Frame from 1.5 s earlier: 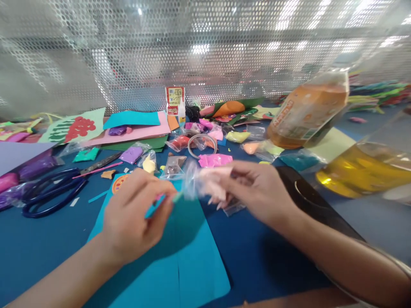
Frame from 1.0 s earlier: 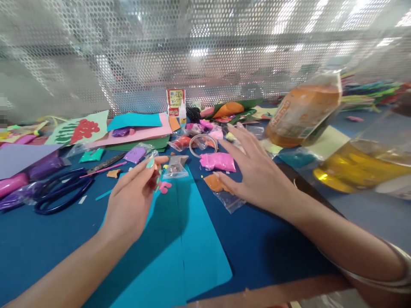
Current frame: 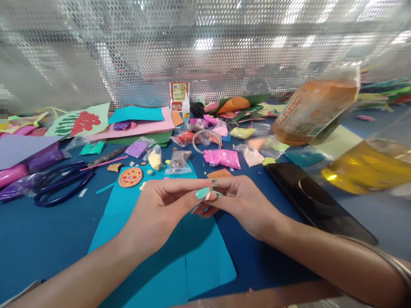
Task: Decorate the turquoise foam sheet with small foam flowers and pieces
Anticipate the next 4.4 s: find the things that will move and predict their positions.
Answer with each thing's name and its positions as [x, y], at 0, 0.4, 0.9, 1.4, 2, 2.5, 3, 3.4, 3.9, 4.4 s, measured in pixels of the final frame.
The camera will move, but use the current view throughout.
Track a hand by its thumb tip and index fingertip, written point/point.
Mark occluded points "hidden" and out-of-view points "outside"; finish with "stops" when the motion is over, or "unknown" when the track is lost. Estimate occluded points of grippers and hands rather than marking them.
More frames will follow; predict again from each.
small pink clay piece: hidden hidden hidden hidden hidden [206, 186] [202, 189] [200, 190] [197, 192] hidden
left hand: [210, 191]/[216, 182] [204, 191]/[210, 183] [194, 189]/[204, 175] [204, 196]/[219, 188] [198, 191]/[209, 185] [195, 188]/[203, 178] [191, 184]/[200, 185] [199, 194]/[210, 187] [189, 182]/[198, 179] [185, 177]/[191, 179]
right hand: [198, 198]/[193, 200] [195, 204]/[202, 207] [205, 179]/[197, 188] [202, 207]/[190, 205] [202, 207]/[186, 198] [204, 198]/[189, 194] [202, 198]/[191, 202] [196, 211]/[189, 214] [222, 183]/[191, 199] [197, 207]/[186, 204]

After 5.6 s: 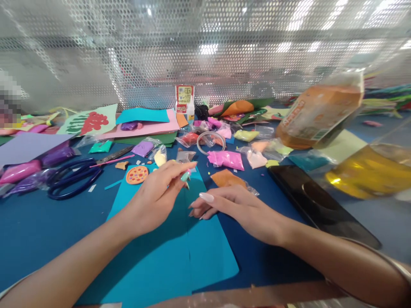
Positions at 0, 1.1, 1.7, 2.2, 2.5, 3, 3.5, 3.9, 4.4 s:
left hand: [188, 176]/[200, 167] [197, 187]/[200, 192] [191, 183]/[202, 176] [195, 188]/[201, 183] [193, 186]/[199, 183] [189, 181]/[196, 177] [180, 171]/[187, 167] [182, 172]/[184, 170] [183, 172]/[180, 179]
right hand: [199, 193]/[191, 211] [199, 210]/[191, 217] [198, 209]/[191, 216] [197, 211]/[192, 217] [197, 212]/[190, 213] [197, 212]/[189, 214] [198, 211]/[189, 214] [198, 217]/[189, 217] [198, 215]/[189, 218]

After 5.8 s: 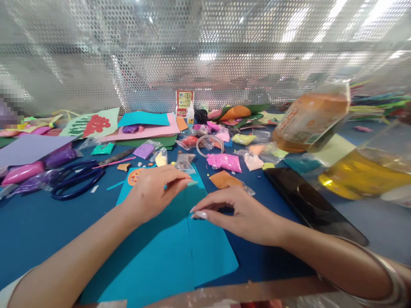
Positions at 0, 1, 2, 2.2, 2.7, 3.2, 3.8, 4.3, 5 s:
small pink clay piece: [188, 181] hidden [188, 183] [187, 185] [185, 189] [185, 185] [186, 179] hidden hidden
left hand: [186, 179]/[191, 179] [184, 175]/[194, 168] [190, 181]/[189, 184] [187, 176]/[179, 190] [194, 190]/[191, 188] [190, 184]/[197, 179] [186, 178]/[193, 175] [186, 178]/[188, 178] [186, 180]/[192, 178]

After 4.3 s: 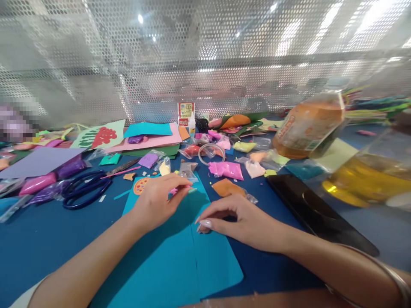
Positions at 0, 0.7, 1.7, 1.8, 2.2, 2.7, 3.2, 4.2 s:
small pink clay piece: hidden hidden hidden hidden [184, 192] [181, 193] [178, 194] [177, 197]
left hand: [189, 187]/[192, 186] [189, 188]/[195, 187] [184, 192]/[184, 193] [185, 194]/[183, 193] [181, 203]/[188, 191] [177, 214]/[189, 197] [177, 213]/[183, 194] [176, 221]/[181, 199]
right hand: [202, 223]/[197, 227] [202, 224]/[197, 229] [213, 301]/[180, 253] unknown

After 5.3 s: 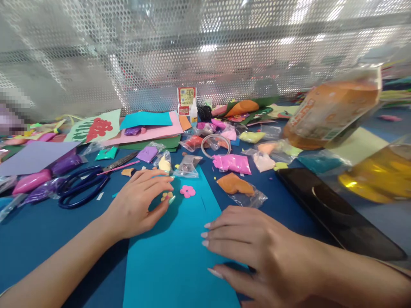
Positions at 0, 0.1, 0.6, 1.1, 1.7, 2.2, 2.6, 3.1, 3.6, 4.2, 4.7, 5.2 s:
bag of pale yellow clay: [165, 163] [165, 163] [165, 163] [164, 166] [203, 179] [215, 184] [214, 188] [217, 192] [218, 193] [236, 157] [225, 168] [225, 168]
left hand: [166, 199]/[173, 192] [163, 194]/[172, 187] [157, 158]/[159, 157] [164, 158]/[159, 154] [184, 174]/[186, 169] [190, 189]/[191, 182] [191, 186]/[197, 179] [201, 199]/[203, 189] [200, 203]/[201, 195] [174, 172]/[166, 190] [192, 202]/[206, 199] [195, 200]/[202, 192]
right hand: [221, 274]/[206, 261] [224, 245]/[207, 235] [223, 164]/[216, 159] [223, 159]/[215, 154] [201, 185]/[212, 194] [207, 194]/[209, 193] [209, 180]/[218, 193] [205, 197]/[212, 204] [202, 210]/[211, 210] [225, 162]/[227, 150] [202, 201]/[207, 206] [210, 224]/[190, 211]

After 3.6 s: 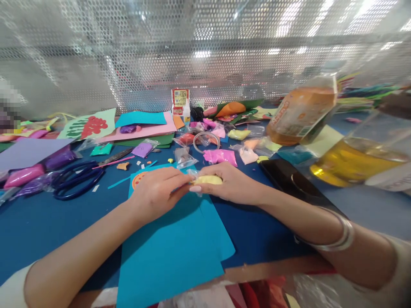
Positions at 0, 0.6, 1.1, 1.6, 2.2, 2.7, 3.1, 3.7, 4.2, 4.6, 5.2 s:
bag of pale yellow clay: [207, 180] [224, 150] [214, 160] stops
tiny yellow clay ball: hidden hidden hidden [192, 180] [180, 174] [177, 168] [175, 163] [172, 156] [172, 154] [178, 171] hidden
left hand: [191, 187]/[192, 181] [168, 158]/[160, 176] [183, 186]/[195, 183] [186, 185]/[192, 178] [178, 177]/[179, 179] [177, 176]/[174, 174] [177, 174]/[177, 173] [169, 155]/[173, 162] [168, 149]/[163, 165] [179, 167]/[177, 172] [178, 167]/[182, 167]
right hand: [191, 191]/[200, 194] [213, 153]/[215, 144] [192, 183]/[197, 190] [198, 200]/[181, 193] [198, 173]/[192, 163] [200, 174]/[192, 171] [201, 179]/[194, 180] [200, 179]/[198, 187] [201, 180]/[199, 188] stops

